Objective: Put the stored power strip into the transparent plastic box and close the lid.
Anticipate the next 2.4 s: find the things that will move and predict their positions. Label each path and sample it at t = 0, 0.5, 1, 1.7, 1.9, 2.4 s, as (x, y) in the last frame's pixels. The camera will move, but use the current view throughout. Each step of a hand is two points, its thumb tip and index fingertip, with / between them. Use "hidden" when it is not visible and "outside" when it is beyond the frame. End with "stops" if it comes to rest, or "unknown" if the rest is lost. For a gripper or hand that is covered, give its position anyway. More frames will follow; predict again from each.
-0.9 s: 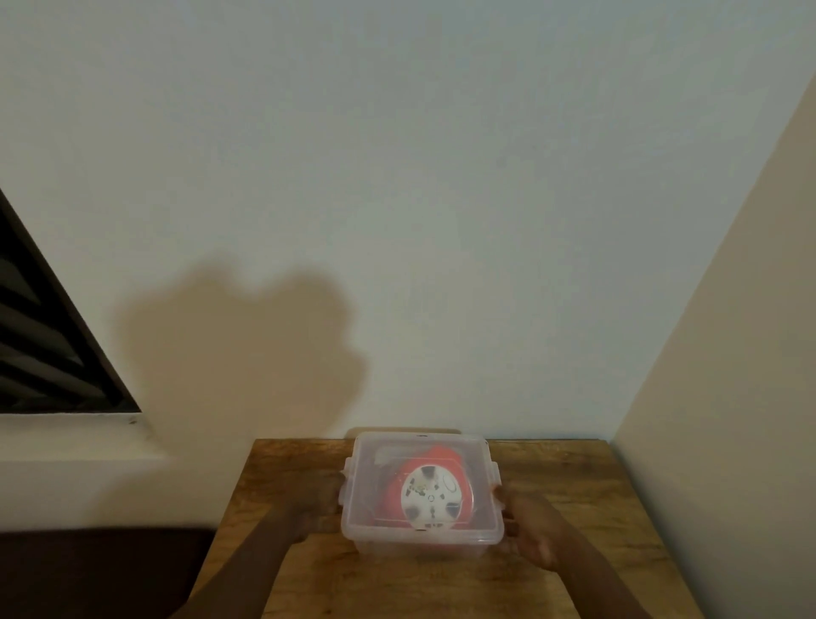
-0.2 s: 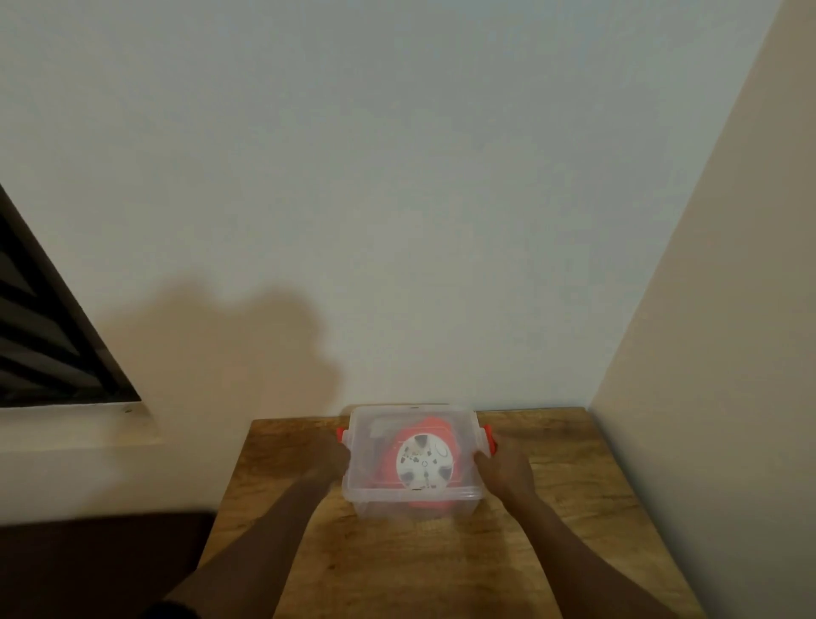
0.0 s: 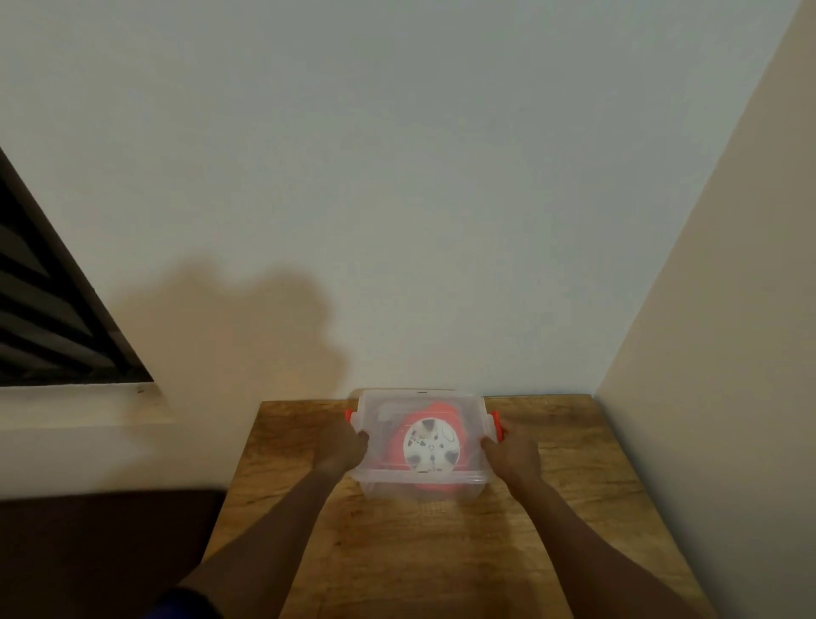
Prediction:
transparent lidded plastic box with red power strip inside: (422, 443) (423, 446) (423, 446) (435, 450) (472, 444) (576, 418)
left hand: (362, 427)/(357, 430) (358, 430)/(356, 436) (359, 431)/(362, 438) (373, 437)/(375, 440) (412, 427)/(413, 433) (525, 414)/(514, 402)
right hand: (481, 437)/(489, 421) (481, 441)/(491, 426) (487, 437)/(485, 439) (496, 436)/(497, 426) (540, 432)/(535, 428) (651, 402)/(641, 398)

